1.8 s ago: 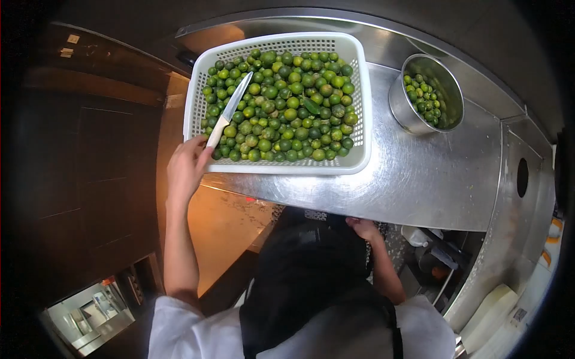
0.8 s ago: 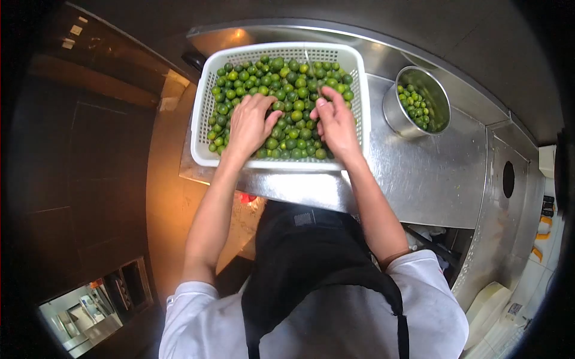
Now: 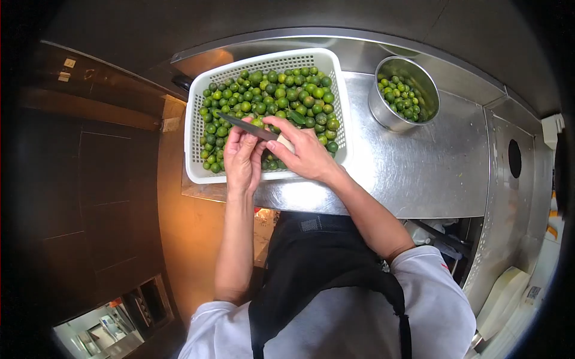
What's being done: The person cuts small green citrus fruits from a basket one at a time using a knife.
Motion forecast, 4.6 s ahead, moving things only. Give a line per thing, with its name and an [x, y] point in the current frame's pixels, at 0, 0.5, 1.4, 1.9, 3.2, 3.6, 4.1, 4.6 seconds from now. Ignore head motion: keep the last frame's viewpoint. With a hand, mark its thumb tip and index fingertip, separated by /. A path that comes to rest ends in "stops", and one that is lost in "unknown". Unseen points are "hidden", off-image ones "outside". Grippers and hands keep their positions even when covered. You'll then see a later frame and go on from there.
white-handled knife: [268, 136] [268, 135] [268, 128] [274, 119] [321, 122] [326, 139] [327, 145] [302, 139]
white plastic basket of green citrus: [268, 117] [268, 117] [268, 117] [268, 117] [268, 118] [273, 126] [278, 125] [278, 125]
small green citrus fruit: [254, 127] [253, 125] [264, 128] [269, 122] hidden hidden hidden hidden
left hand: [252, 132]/[250, 119] [248, 130]/[245, 119] [264, 136]/[256, 124] [268, 128]/[261, 115] [278, 110]/[281, 97] [307, 163]/[308, 150] [286, 145]/[295, 125] [280, 143]/[281, 125]
right hand: [272, 145]/[269, 119] [272, 143]/[267, 121] [272, 133]/[266, 120] [281, 128]/[275, 117] [321, 111]/[314, 115] [323, 138]/[318, 137] [325, 134]/[312, 131] [306, 152]/[307, 133]

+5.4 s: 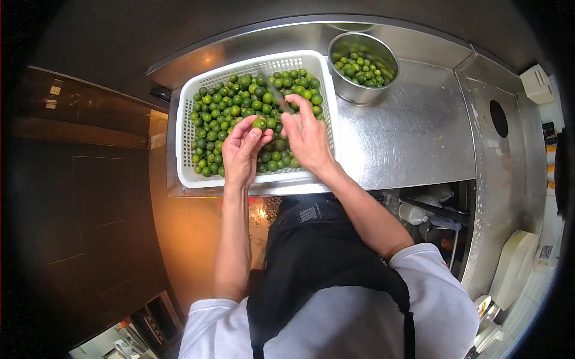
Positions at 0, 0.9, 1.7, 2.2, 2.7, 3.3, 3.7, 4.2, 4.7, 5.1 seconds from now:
white-handled knife: [287, 109] [262, 127] [263, 124] [263, 122] [265, 124] [282, 118] [296, 118] [294, 111] [263, 129] [283, 113]
small green citrus fruit: [260, 125] [259, 123] [259, 123] [257, 123] [256, 122] [235, 109] [390, 60] hidden hidden hidden
small green citrus fruit: hidden hidden hidden hidden hidden hidden hidden [252, 111] [254, 121] [262, 127]
left hand: [255, 130]/[255, 116] [253, 128]/[249, 118] [257, 129]/[250, 119] [258, 130]/[250, 119] [257, 130]/[249, 118] [231, 115]/[226, 108] [283, 53]/[280, 41] [259, 114]/[258, 102] [248, 125]/[255, 116] [256, 130]/[257, 117]
right hand: [285, 117]/[290, 98] [267, 133]/[267, 114] [269, 130]/[268, 119] [269, 128]/[266, 120] [270, 128]/[264, 121] [284, 111]/[271, 108] [297, 107]/[288, 111] [295, 103]/[286, 103] [266, 134]/[267, 116] [278, 118]/[280, 103]

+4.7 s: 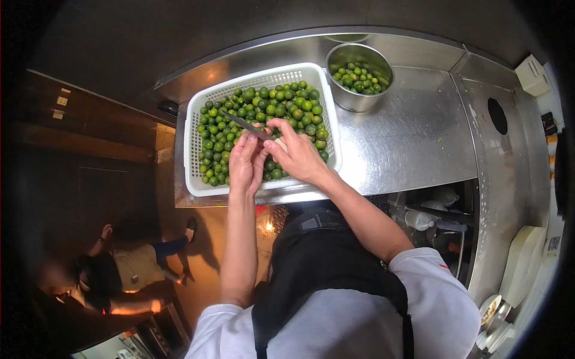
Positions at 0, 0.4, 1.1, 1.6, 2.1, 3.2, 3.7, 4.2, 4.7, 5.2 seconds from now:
white-handled knife: [267, 137] [285, 123] [267, 139] [266, 137] [288, 127] [267, 129] [267, 130] [267, 133] [266, 140] [276, 126]
small green citrus fruit: [258, 131] [266, 136] [253, 133] [253, 132] [215, 128] hidden hidden hidden hidden hidden
left hand: [253, 135]/[259, 126] [260, 139]/[261, 127] [249, 134]/[249, 127] [254, 137]/[248, 128] [218, 128]/[213, 124] [257, 134]/[255, 120] [251, 139]/[251, 126] stops
right hand: [270, 142]/[270, 126] [280, 127]/[282, 114] [272, 144]/[271, 124] [271, 140]/[268, 125] [285, 122]/[280, 120] [272, 135]/[272, 122] [271, 137]/[272, 123] [270, 142]/[270, 124] [267, 146]/[268, 126] [276, 132]/[280, 118]

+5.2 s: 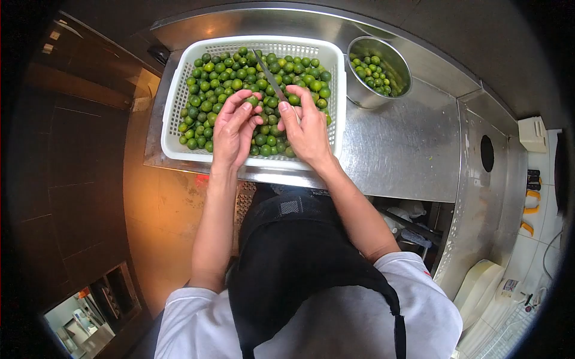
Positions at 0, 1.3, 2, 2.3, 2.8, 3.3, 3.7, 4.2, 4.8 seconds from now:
white-handled knife: [284, 99] [279, 106] [271, 113] [287, 93] [268, 114] [269, 109] [268, 104] [300, 97] [306, 105]
small green citrus fruit: [252, 102] [261, 103] [262, 109] [271, 110] [258, 101] [262, 105] [264, 106] [190, 65] hidden
left hand: [246, 105]/[249, 91] [255, 106]/[260, 94] [254, 107]/[261, 96] [260, 109]/[266, 99] [251, 105]/[253, 95] [256, 108]/[255, 98] [261, 111]/[256, 99] [197, 67]/[190, 60] [279, 82]/[276, 69]
right hand: [283, 105]/[290, 91] [282, 107]/[294, 82] [271, 118]/[274, 101] [282, 106]/[290, 86] [270, 120]/[278, 94] [273, 116]/[274, 98] [275, 111]/[276, 96] [301, 94]/[296, 93] [310, 90]/[303, 92]

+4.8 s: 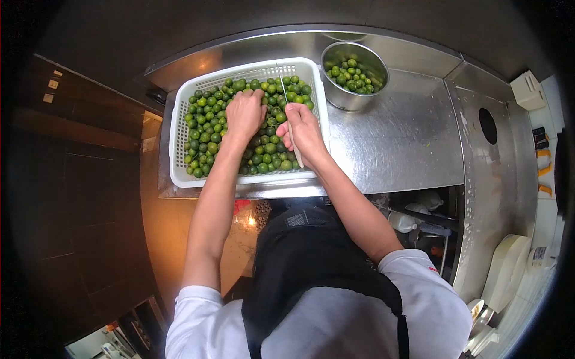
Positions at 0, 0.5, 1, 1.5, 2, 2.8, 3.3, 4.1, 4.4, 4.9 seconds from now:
white-handled knife: [289, 120] [266, 118] [261, 127] [259, 131] [260, 132] [259, 122] [268, 118] [285, 120] [271, 113] [260, 130]
left hand: [263, 105]/[258, 93] [248, 119]/[248, 104] [247, 120]/[250, 109] [245, 125]/[245, 115] [240, 125]/[242, 119] [253, 129]/[248, 119] [210, 119]/[204, 114] [255, 119]/[254, 109] [236, 117]/[241, 105] [246, 126]/[251, 118]
right hand: [289, 106]/[285, 108] [268, 124]/[271, 112] [262, 131]/[263, 112] [260, 135]/[265, 114] [261, 137]/[263, 119] [262, 126]/[262, 118] [270, 119]/[266, 118] [284, 109]/[280, 112] [274, 116]/[274, 111] [262, 135]/[261, 119]

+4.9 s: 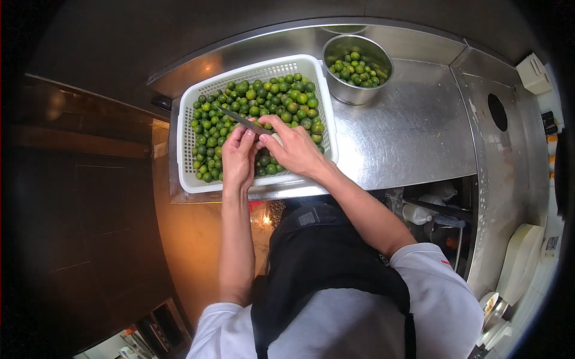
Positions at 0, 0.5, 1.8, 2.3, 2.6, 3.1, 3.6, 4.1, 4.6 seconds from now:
white-handled knife: [263, 132] [260, 135] [259, 136] [259, 131] [260, 126] [289, 124] [292, 120] [272, 117] [261, 136]
small green citrus fruit: [252, 124] [252, 130] [248, 129] [253, 130] [254, 129] [227, 97] hidden hidden hidden
left hand: [250, 129]/[254, 120] [248, 134]/[251, 125] [242, 133]/[241, 126] [250, 134]/[246, 126] [252, 134]/[246, 125] [229, 107]/[209, 97] [256, 116]/[256, 105] [245, 121]/[250, 111] [247, 135]/[248, 122]
right hand: [266, 137]/[264, 121] [265, 139]/[263, 127] [263, 140]/[265, 122] [264, 134]/[266, 121] [264, 129]/[261, 125] [286, 111]/[282, 116] [292, 110]/[288, 113] [274, 120]/[273, 115] [265, 141]/[262, 124]

